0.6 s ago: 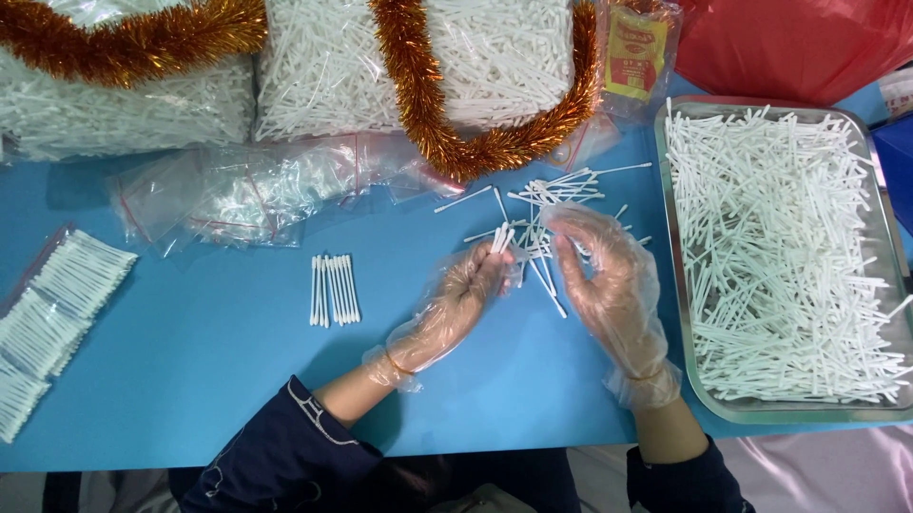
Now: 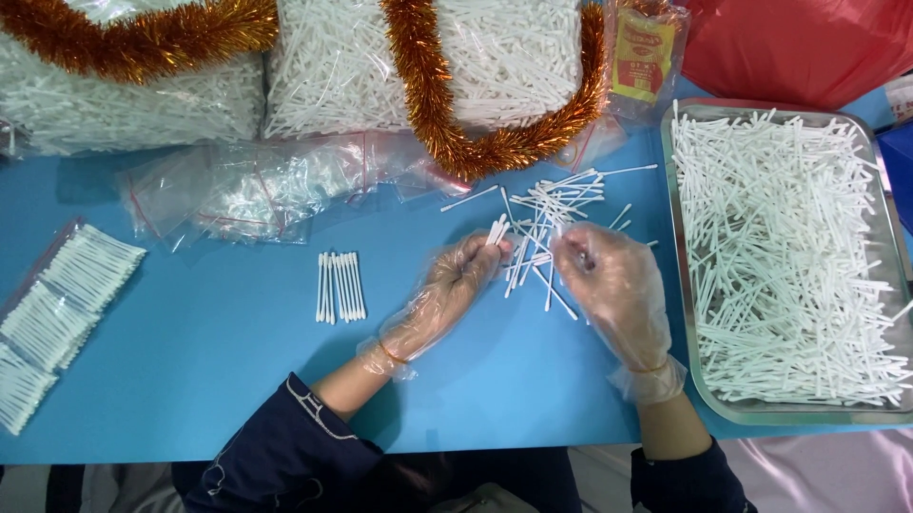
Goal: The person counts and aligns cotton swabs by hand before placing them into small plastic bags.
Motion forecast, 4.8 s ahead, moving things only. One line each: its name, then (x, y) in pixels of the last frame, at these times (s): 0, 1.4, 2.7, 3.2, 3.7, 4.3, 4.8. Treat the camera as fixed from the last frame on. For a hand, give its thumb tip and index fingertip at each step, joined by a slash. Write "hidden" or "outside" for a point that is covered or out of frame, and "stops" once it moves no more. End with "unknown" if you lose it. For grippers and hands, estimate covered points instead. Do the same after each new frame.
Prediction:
small bunch of white cotton swabs: (496, 234) (514, 291) hidden (358, 268) hidden hidden hidden
left hand: (508, 245)/(525, 251) (522, 300)/(538, 281) (378, 336)/(380, 303) (291, 301)/(279, 245) (298, 325)/(281, 266) (329, 318)/(302, 250) (514, 319)/(476, 230)
right hand: (554, 251)/(559, 246) (503, 309)/(511, 253) (401, 335)/(357, 328) (385, 311)/(350, 299) (356, 329)/(337, 293) (359, 317)/(351, 293) (527, 274)/(500, 228)

